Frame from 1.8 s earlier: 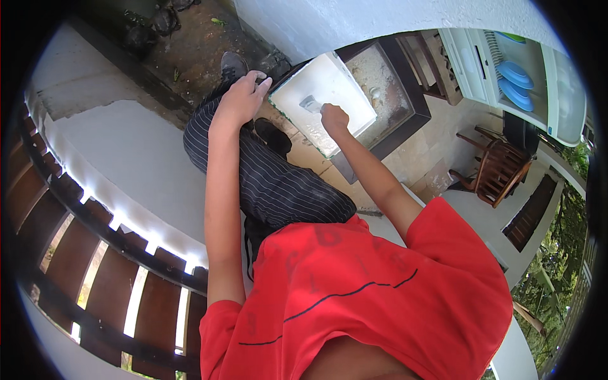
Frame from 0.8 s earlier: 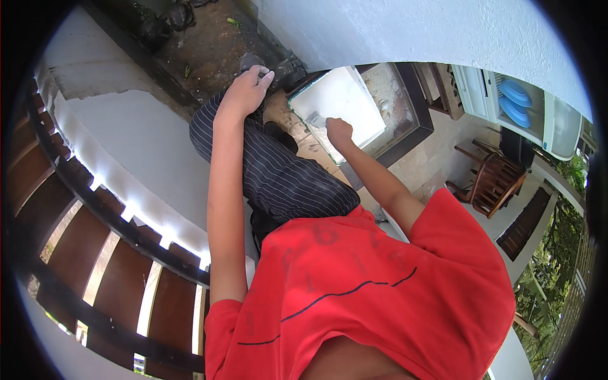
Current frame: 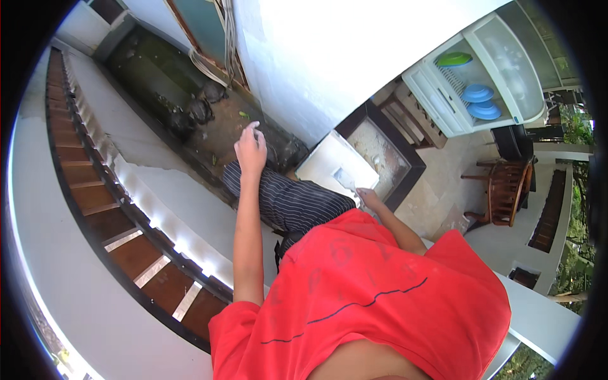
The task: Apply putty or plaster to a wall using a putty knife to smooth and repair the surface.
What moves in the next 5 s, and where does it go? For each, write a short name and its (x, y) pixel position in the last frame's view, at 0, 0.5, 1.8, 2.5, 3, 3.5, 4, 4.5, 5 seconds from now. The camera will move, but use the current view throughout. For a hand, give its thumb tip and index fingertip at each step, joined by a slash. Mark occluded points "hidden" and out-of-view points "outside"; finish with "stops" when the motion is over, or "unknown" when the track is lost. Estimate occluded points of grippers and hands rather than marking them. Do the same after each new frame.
paint-covered flat paintbrush: (349, 184) (356, 159) (258, 49) (265, 43) (253, 41) (264, 42) (262, 46) (269, 51) (271, 65)
left hand: (261, 134)/(257, 124) (262, 133)/(250, 126) (285, 136)/(270, 127) (285, 137)/(271, 128) unknown
right hand: (357, 189)/(353, 193) (363, 168)/(360, 175) (264, 56)/(259, 62) (273, 51)/(265, 59) (259, 48)/(253, 56) (270, 47)/(264, 55) (270, 54)/(264, 61) (275, 59)/(269, 65) (281, 73)/(274, 79)

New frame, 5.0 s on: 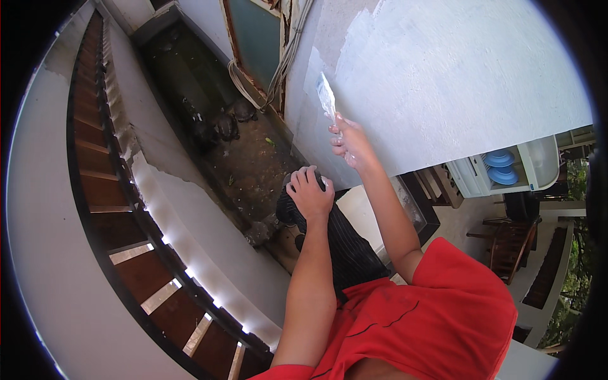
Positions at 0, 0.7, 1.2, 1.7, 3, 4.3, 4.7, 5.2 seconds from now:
paint-covered flat paintbrush: (329, 103) (341, 101) (324, 85) (345, 100) (315, 76) (347, 145) (359, 234) (370, 238)
left hand: (324, 180)/(313, 169) (322, 179)/(312, 168) (324, 179)/(314, 168) (324, 179)/(313, 168) (318, 178)/(307, 169) (317, 178)/(307, 168) (239, 214)/(231, 210) (288, 184)/(274, 173)
right hand: (338, 114)/(328, 118) (351, 113)/(339, 115) (332, 98)/(319, 103) (353, 115)/(343, 124) (317, 84)/(309, 94) (352, 159)/(341, 167) (360, 241)/(361, 247) (374, 245)/(374, 244)

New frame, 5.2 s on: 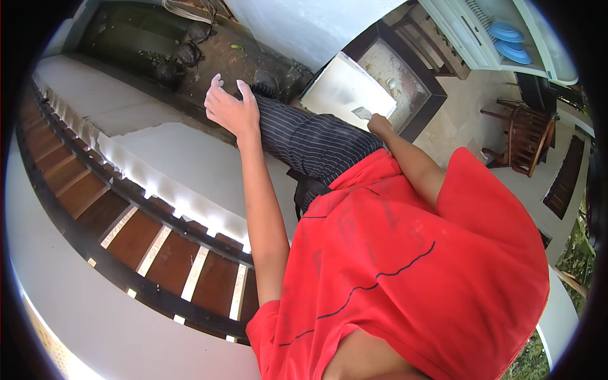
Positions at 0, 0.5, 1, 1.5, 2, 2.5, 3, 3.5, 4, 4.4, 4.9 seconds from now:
paint-covered flat paintbrush: (367, 116) (341, 101) (347, 104) (337, 114) (345, 119) (350, 100) (263, 6) outside outside outside outside
left hand: (234, 84)/(214, 80) (225, 113)/(210, 108) (224, 104)/(211, 100) (217, 122)/(202, 118) (215, 131)/(199, 129) (230, 89)/(215, 84) (236, 86)/(221, 80) (243, 82)/(228, 74) (243, 82)/(229, 75) (238, 88)/(225, 81) (242, 83)/(228, 77)
right hand: (372, 123)/(372, 121) (349, 109)/(349, 108) (356, 111)/(356, 111) (345, 118)/(345, 119) (356, 120)/(356, 121) (363, 108)/(356, 113) (285, 17)/(277, 27) outside outside outside outside

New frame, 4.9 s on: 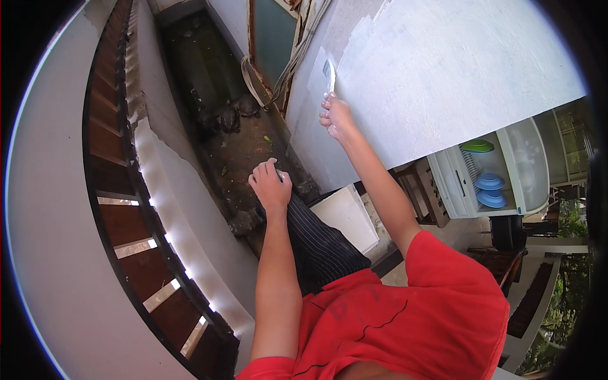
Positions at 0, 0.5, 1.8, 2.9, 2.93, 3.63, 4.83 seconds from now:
paint-covered flat paintbrush: (331, 82) (326, 86) (332, 90) (337, 85) (339, 85) (340, 82) (348, 91)
right hand: (331, 93)/(322, 97) (326, 96)/(319, 102) (331, 104)/(322, 110) (335, 103)/(326, 107) (336, 102)/(327, 106) (339, 100)/(328, 102) (348, 103)/(341, 108)

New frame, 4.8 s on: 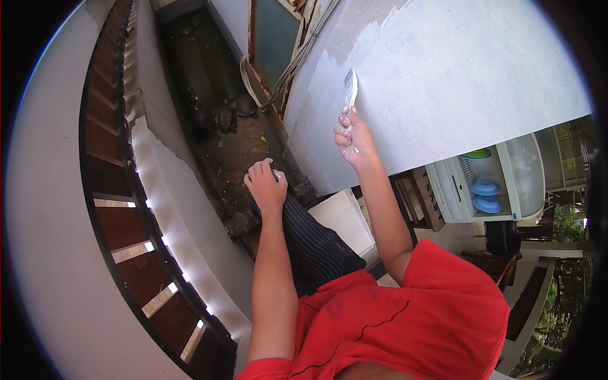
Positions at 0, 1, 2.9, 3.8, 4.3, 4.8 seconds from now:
paint-covered flat paintbrush: (351, 96) (292, 128) (294, 132) (293, 133) (287, 130) (288, 125)
right hand: (351, 108)/(343, 112) (287, 150)/(287, 154) (291, 150)/(290, 156) (291, 152)/(290, 156) (282, 151)/(281, 154) (283, 147)/(283, 156)

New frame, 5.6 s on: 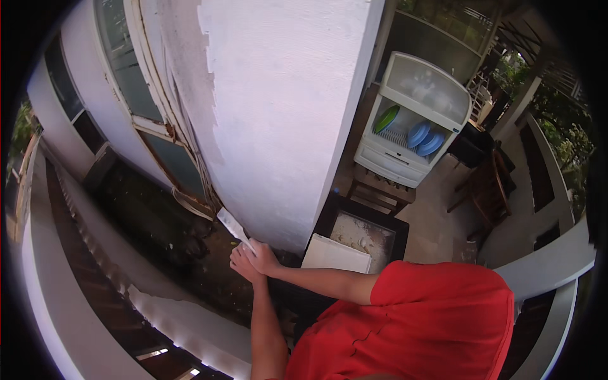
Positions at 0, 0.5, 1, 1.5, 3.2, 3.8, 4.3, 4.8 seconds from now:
paint-covered flat paintbrush: (237, 230) (227, 245) (231, 245) (229, 247) hidden (230, 243) stops
left hand: (251, 248)/(243, 244) (250, 253)/(245, 255) (250, 261)/(243, 260) stops
right hand: (245, 245)/(251, 248) (238, 262)/(244, 262) stops

